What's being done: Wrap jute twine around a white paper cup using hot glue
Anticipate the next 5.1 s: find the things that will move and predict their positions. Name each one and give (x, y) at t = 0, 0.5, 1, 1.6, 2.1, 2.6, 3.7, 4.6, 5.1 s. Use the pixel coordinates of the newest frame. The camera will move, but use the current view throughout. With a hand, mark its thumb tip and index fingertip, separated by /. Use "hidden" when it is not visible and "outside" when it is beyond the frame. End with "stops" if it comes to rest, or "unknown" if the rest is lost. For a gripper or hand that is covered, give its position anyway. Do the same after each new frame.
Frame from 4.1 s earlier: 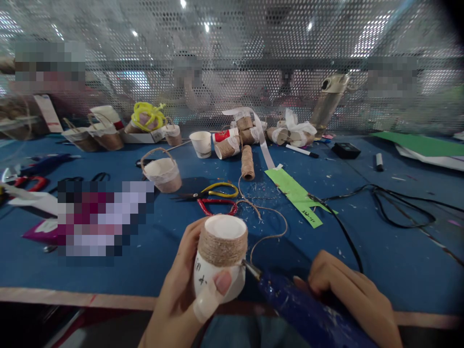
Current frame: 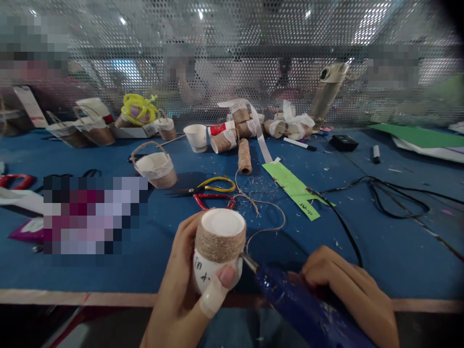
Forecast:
blue hot glue gun: (303, 307) (302, 309) (302, 308) (301, 311) (302, 313) (301, 313) (300, 317) (296, 319) (294, 320)
left hand: (234, 252)/(214, 218) (234, 251)/(216, 220) (233, 251)/(217, 220) (235, 251)/(220, 223) (238, 252)/(221, 225) (236, 254)/(221, 223) (236, 257)/(220, 221) (236, 264)/(219, 222) (237, 261)/(223, 222)
right hand: (307, 270)/(316, 303) (313, 277)/(316, 302) (309, 279)/(315, 303) (307, 273)/(313, 305) (309, 275)/(316, 307) (313, 278)/(314, 308) (313, 294)/(314, 313) unknown

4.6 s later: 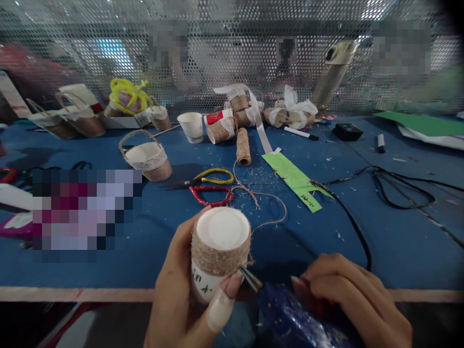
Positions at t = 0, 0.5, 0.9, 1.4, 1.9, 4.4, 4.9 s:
white paper cup partly wrapped in twine: (220, 254) (221, 253) (222, 254) (222, 254) (222, 254) (229, 255) (231, 255)
left hand: (233, 260)/(215, 216) (234, 257)/(219, 216) (231, 257)/(217, 216) (231, 256)/(217, 217) (231, 253)/(218, 216) (232, 272)/(220, 216) (233, 271)/(220, 218)

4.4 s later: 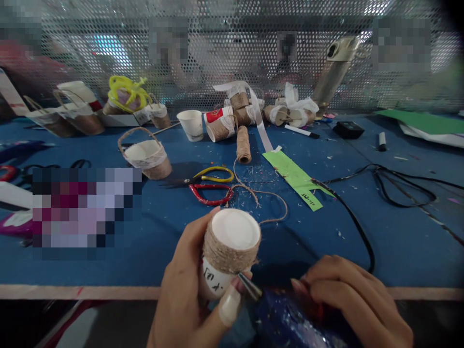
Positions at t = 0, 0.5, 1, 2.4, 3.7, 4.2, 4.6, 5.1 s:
white paper cup partly wrapped in twine: (229, 253) (231, 253) (234, 256) (239, 258) (240, 259) (241, 263) (241, 263) (237, 256)
left hand: (233, 270)/(220, 214) (234, 269)/(221, 216) (239, 268)/(221, 214) (248, 271)/(226, 219) (248, 275)/(226, 221) (246, 287)/(227, 225) (244, 284)/(226, 225) (245, 268)/(224, 217)

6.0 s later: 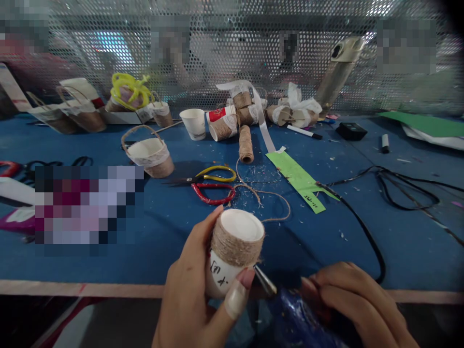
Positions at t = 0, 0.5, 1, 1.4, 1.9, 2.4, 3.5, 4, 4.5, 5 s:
white paper cup partly wrapped in twine: (234, 252) (226, 253) (227, 254) (224, 253) (224, 253) (224, 253) (223, 256) (225, 258) (221, 256) (225, 253)
blue hot glue gun: (299, 320) (304, 318) (298, 318) (299, 316) (298, 314) (297, 313) (309, 312) (325, 303) (293, 278) (354, 284)
loose jute twine strand: (290, 209) (290, 209) (290, 209) (290, 209) (290, 209) (290, 209) (290, 209) (290, 209) (282, 210) (282, 219)
left hand: (241, 262)/(223, 211) (225, 260)/(209, 215) (232, 266)/(206, 214) (233, 262)/(211, 217) (234, 259)/(212, 216) (232, 260)/(205, 214) (230, 262)/(203, 214) (234, 259)/(207, 212) (232, 256)/(210, 210) (233, 255)/(212, 212)
right hand: (320, 287)/(311, 304) (316, 281)/(320, 316) (316, 281)/(318, 321) (311, 281)/(325, 320) (310, 280)/(330, 322) (312, 279)/(332, 320) (314, 270)/(337, 317) (301, 264)/(308, 291) (271, 262)/(273, 264) (276, 260)/(304, 277)

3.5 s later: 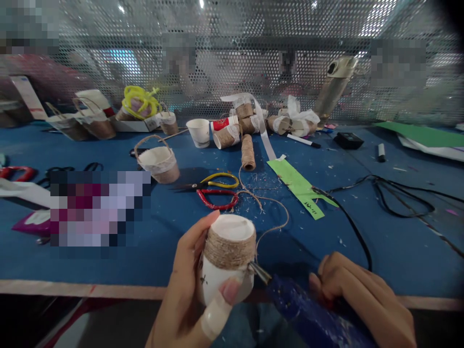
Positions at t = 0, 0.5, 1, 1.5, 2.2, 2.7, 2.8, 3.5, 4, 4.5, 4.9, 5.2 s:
white paper cup partly wrapped in twine: (228, 258) (230, 259) (227, 258) (230, 255) (227, 261) (229, 264) (229, 265) (228, 266) stops
blue hot glue gun: (310, 315) (325, 303) (294, 280) (350, 284) (308, 284) (296, 282) (294, 281) (291, 281) (290, 283) (288, 287) (284, 292) (281, 295)
left hand: (235, 263)/(209, 218) (239, 260)/(213, 216) (237, 257)/(216, 215) (238, 257)/(218, 216) (237, 259)/(213, 216) (240, 265)/(220, 219) (242, 265)/(222, 219) (242, 265)/(224, 221) (242, 264)/(224, 222) (245, 263)/(227, 221) (247, 267)/(227, 223) (248, 267)/(228, 224)
right hand: (315, 274)/(337, 320) (302, 266)/(309, 292) (273, 265)/(275, 267) (278, 262)/(305, 279) (274, 264)/(280, 273) (273, 259)/(271, 269) (272, 258)/(272, 270) (276, 247)/(274, 269) (276, 258)/(274, 272) (270, 261)/(273, 275) (272, 264)/(269, 282) (273, 263)/(271, 284)

